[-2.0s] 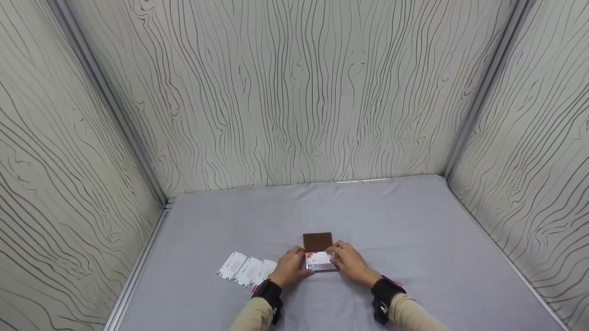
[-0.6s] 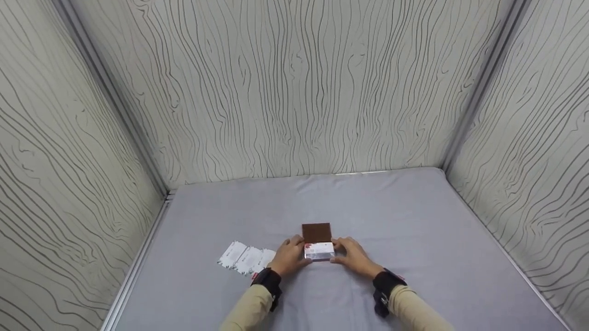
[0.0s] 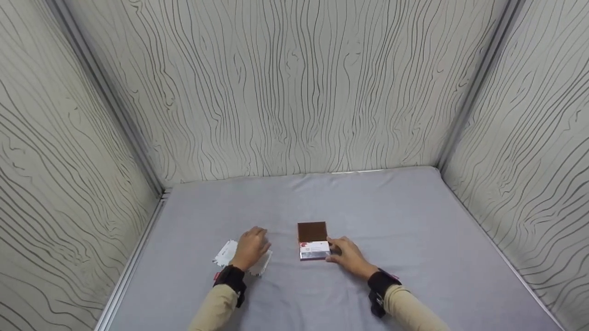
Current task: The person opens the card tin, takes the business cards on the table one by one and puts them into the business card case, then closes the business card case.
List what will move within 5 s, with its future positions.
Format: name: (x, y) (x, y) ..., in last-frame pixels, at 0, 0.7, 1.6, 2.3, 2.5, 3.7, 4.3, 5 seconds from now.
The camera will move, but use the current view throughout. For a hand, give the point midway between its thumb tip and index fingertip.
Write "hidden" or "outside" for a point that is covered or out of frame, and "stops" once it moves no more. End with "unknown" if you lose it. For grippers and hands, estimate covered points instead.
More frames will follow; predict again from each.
white business card: (225, 253) (225, 253) (228, 252) (229, 251) (232, 250) (290, 237) (315, 240) (315, 241)
left hand: (275, 245) (231, 264) (229, 267) (229, 267) (229, 263) (286, 240) (310, 243) (311, 244)

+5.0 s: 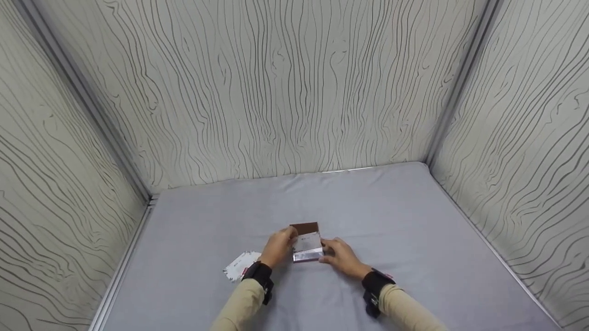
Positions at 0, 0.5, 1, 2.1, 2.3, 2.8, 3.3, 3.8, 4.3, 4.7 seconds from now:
white business card: (237, 267) (237, 267) (237, 267) (237, 267) (237, 267) (237, 267) (242, 265) (243, 263) (247, 259) (260, 247)
left hand: (303, 245) (304, 253) (303, 255) (268, 254) (259, 261) (244, 277) (242, 278) (243, 270) (247, 258) (260, 247)

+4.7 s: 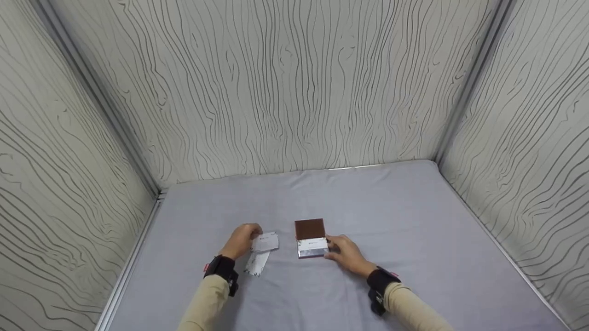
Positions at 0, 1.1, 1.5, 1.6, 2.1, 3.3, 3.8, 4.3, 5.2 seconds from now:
white business card: (265, 242) (312, 237) (312, 237) (312, 237) (314, 242) stops
left hand: (266, 243) (310, 238) (312, 238) (312, 239) (313, 248) (317, 257) (302, 249) (274, 252) (265, 268)

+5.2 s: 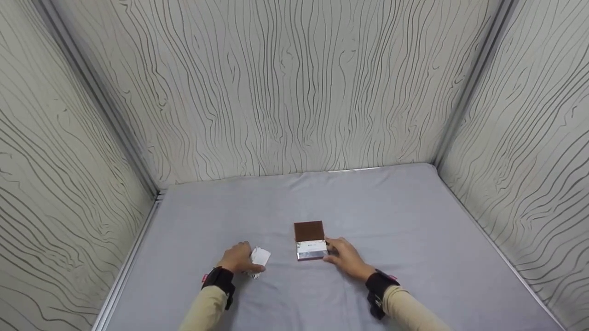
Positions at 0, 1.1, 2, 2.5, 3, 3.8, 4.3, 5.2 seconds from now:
white business card: (260, 259) (271, 242) (303, 233) (311, 236) (314, 241) (315, 245) stops
left hand: (264, 270) (272, 247) (301, 239) (313, 240) (314, 246) (318, 259) (317, 259) (309, 261)

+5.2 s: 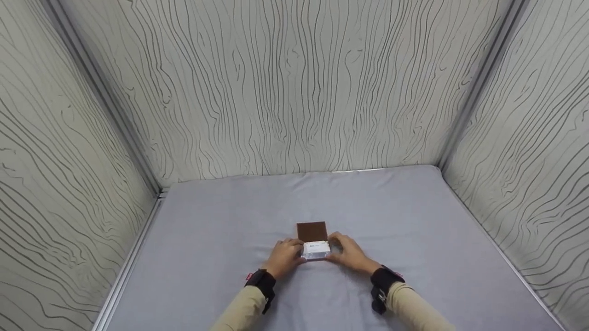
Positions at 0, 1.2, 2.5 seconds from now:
right hand: (334, 256) (329, 229) (332, 256)

